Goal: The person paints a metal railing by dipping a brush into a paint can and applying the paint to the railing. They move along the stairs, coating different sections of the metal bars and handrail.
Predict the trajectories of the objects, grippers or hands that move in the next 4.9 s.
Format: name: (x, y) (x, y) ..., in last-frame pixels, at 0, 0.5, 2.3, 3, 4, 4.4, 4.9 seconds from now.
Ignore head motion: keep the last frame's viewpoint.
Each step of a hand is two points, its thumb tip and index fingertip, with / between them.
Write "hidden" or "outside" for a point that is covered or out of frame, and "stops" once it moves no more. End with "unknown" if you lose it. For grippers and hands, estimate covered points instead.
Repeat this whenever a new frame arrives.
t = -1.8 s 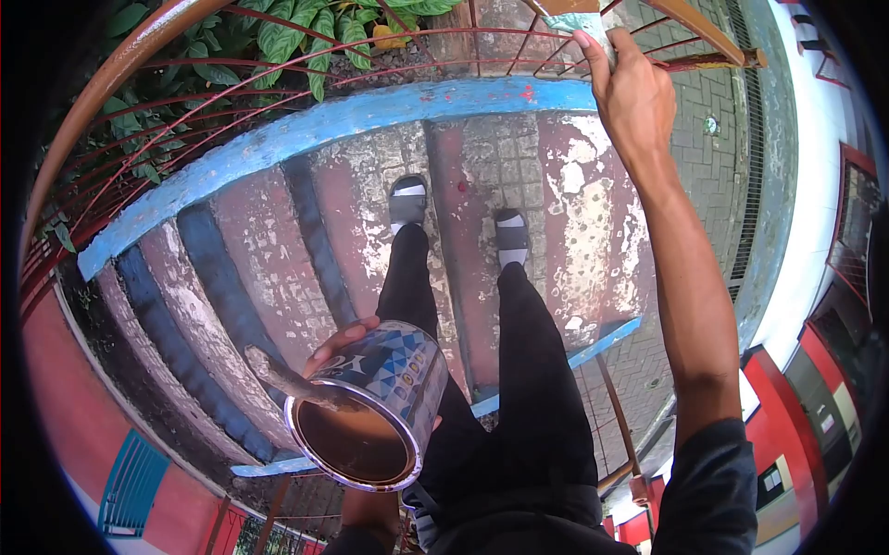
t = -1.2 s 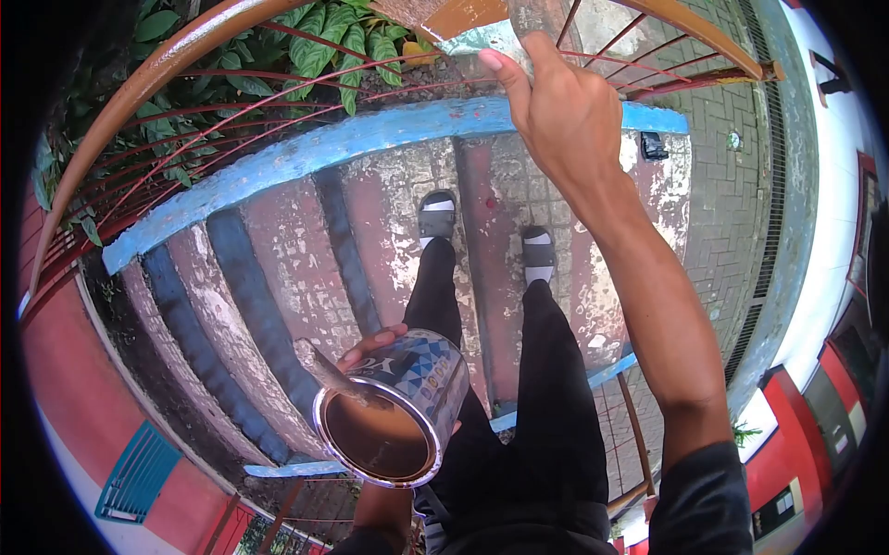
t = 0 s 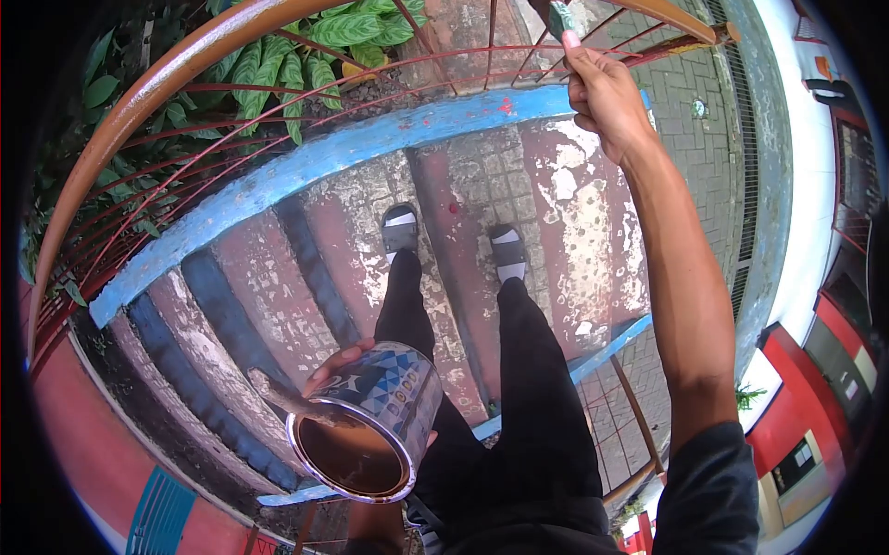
blue patterned paint can with stir stick: (367, 420) (374, 407) hidden (397, 400) (392, 391) (398, 392) (386, 390)
green-handled paintbrush: (558, 18) (584, 77) (585, 50) (597, 53) (562, 41) (545, 25) (539, 67)
left hand: (447, 439)/(340, 357) (465, 430)/(338, 354) unknown
right hand: (568, 38)/(572, 75) (588, 97)/(588, 116) (590, 74)/(627, 82) (601, 74)/(633, 83) (576, 74)/(597, 66) (551, 51)/(565, 50) (525, 93)/(544, 86)

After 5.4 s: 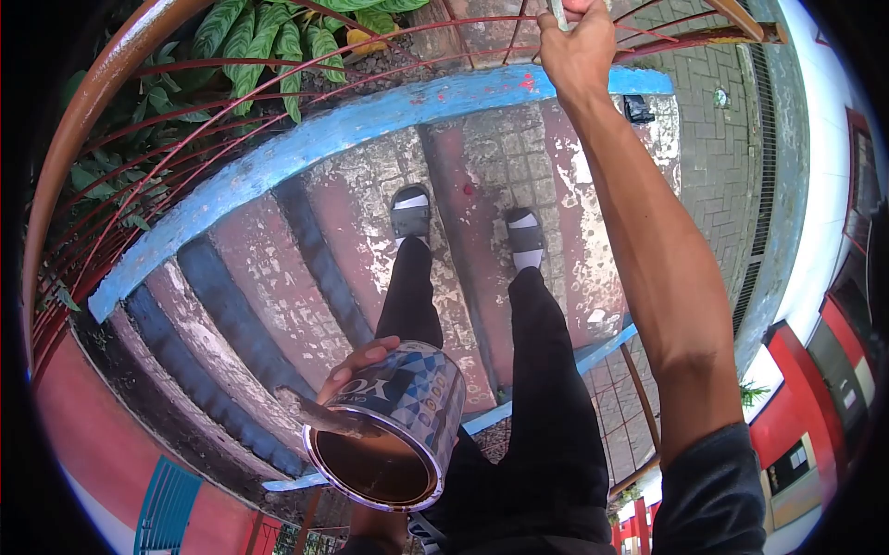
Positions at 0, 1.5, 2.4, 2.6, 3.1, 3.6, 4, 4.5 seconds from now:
blue patterned paint can with stir stick: (388, 423) (447, 422) (505, 372) (509, 379) (539, 352) (565, 347) (562, 363) (570, 374)
green-handled paintbrush: (558, 11) (583, 6) (573, 15) (577, 62) (624, 4) (602, 26) (581, 49) (571, 24)
left hand: (463, 455)/(351, 351) (513, 457)/(389, 361) (559, 436)/(437, 305) (561, 435)/(432, 303) (582, 423)/(476, 263) (593, 401)/(528, 265) (592, 432)/(516, 280) (594, 410)/(557, 305)
right hand: (545, 10)/(568, 6) (582, 60)/(600, 49) (577, 46)/(578, 62) (578, 81)/(578, 95) (625, 35)/(627, 53) (602, 54)/(603, 68) (581, 63)/(587, 78) (573, 50)/(572, 60)

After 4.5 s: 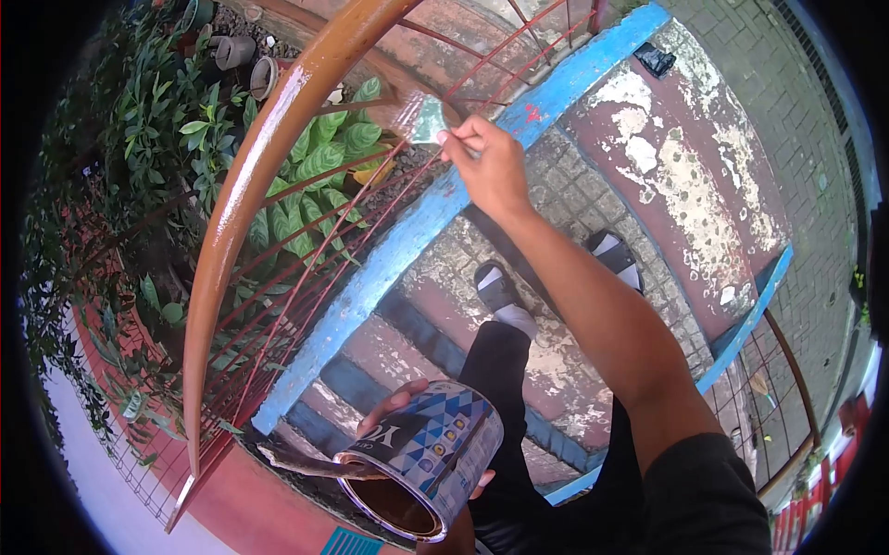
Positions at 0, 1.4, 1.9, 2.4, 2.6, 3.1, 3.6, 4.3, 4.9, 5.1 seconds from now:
blue patterned paint can with stir stick: (422, 456) (453, 535) (440, 522) (431, 507) (440, 503) (446, 489) (444, 483) (438, 475) (419, 474) (423, 475)
green-handled paintbrush: (424, 119) (332, 197) (486, 83) (360, 123) (400, 75) (541, 70) (410, 130) (513, 47) (407, 135) (419, 86)
left hand: (511, 480)/(370, 422) (541, 532)/(399, 506) (524, 536)/(391, 484) (514, 523)/(392, 465) (519, 521)/(396, 454) (493, 507)/(383, 452) (517, 499)/(394, 442) (491, 511)/(381, 429) (513, 494)/(387, 426) (495, 502)/(387, 428)
right hand: (442, 139)/(454, 144) (391, 215)/(429, 197) (506, 115)/(520, 136) (393, 141)/(445, 161) (437, 86)/(480, 125) (581, 104)/(578, 134) (434, 150)/(455, 159) (520, 84)/(515, 98) (460, 166)/(439, 183) (473, 106)/(450, 124)

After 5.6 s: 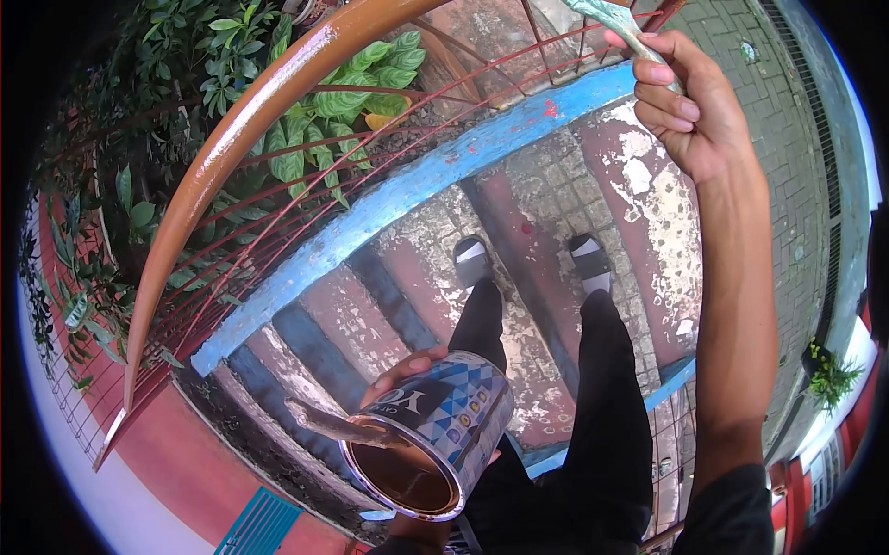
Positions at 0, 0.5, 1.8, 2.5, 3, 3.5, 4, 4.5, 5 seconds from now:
blue patterned paint can with stir stick: (428, 434) (434, 458) (410, 472) (370, 19) (624, 238) (690, 273) (713, 259) (705, 259) (702, 248)
green-handled paintbrush: (606, 14) (713, 69) outside (721, 1) (629, 52) outside (666, 22) (711, 2) (700, 1)
left hand: (382, 424)/(389, 378) (471, 480)/(377, 388) (624, 520)/(283, 222) (541, 44)/outside (704, 261)/(554, 190) (735, 286)/(643, 238) (751, 272)/(680, 216) (746, 275)/(687, 214) (742, 262)/(670, 210)
right hand: (649, 35)/(609, 35) (729, 92)/(705, 91) (647, 15)/(654, 43) (723, 24)/(721, 40) (659, 71)/(656, 85) (688, 19)/(681, 40) (693, 42)/(685, 57) (722, 19)/(716, 32) (706, 18)/(699, 32)

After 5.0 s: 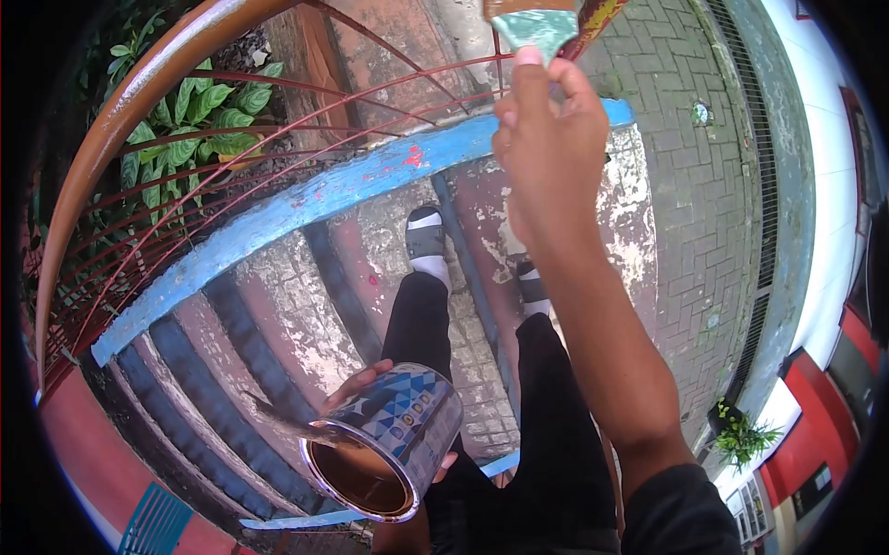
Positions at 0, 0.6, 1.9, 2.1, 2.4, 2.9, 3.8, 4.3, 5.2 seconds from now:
blue patterned paint can with stir stick: (382, 440) (387, 433) (379, 419) (374, 420) (371, 422) (365, 423) (375, 426) (355, 438) (358, 431)
green-handled paintbrush: (535, 24) (667, 51) (439, 117) (331, 99) (454, 26) (637, 64) (544, 13) (347, 132) (471, 112)
left hand: (467, 460)/(353, 382) (470, 450)/(364, 374) (458, 442)/(340, 359) (451, 440)/(336, 359) (450, 443)/(336, 360) (442, 444)/(329, 363) (446, 447)/(339, 373) (355, 412)/(341, 385) (417, 443)/(329, 390)
right hand: (535, 55)/(521, 84) (662, 70)/(644, 83) (467, 151)/(469, 183) (356, 142)/(377, 175) (477, 59)/(469, 95) (635, 82)/(618, 96) (569, 51)/(555, 74) (365, 173)/(372, 192) (471, 154)/(467, 162)

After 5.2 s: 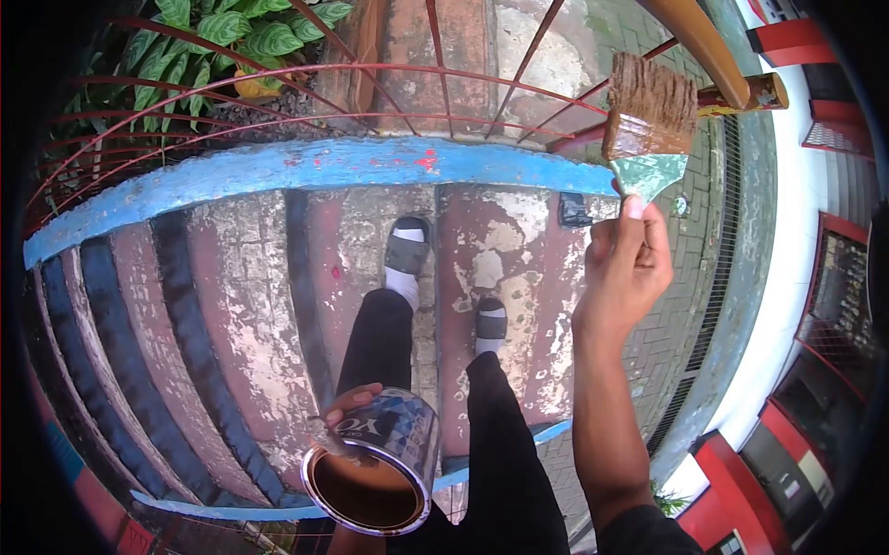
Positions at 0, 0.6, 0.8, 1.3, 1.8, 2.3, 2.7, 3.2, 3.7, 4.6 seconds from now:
blue patterned paint can with stir stick: (372, 461) (381, 458) (375, 455) (375, 444) (367, 436) (398, 456) (364, 440) outside hidden hidden
green-handled paintbrush: (647, 160) (627, 64) (685, 145) (596, 167) (540, 152) (486, 168) (503, 174) (522, 359) (685, 547) hidden
left hand: (444, 477)/(338, 404) (442, 478)/(344, 406) (380, 452)/(346, 405) (358, 442)/(327, 415) (358, 300)/(355, 277) (393, 258)/(392, 242) (409, 369)/(372, 332) outside unknown
right hand: (633, 194)/(614, 198) (634, 108)/(606, 123) (683, 163)/(659, 163) (582, 202)/(571, 201) (513, 185)/(528, 186) (480, 194)/(469, 194) (503, 204)/(478, 203) (544, 423)/(536, 401) outside/(707, 540) unknown

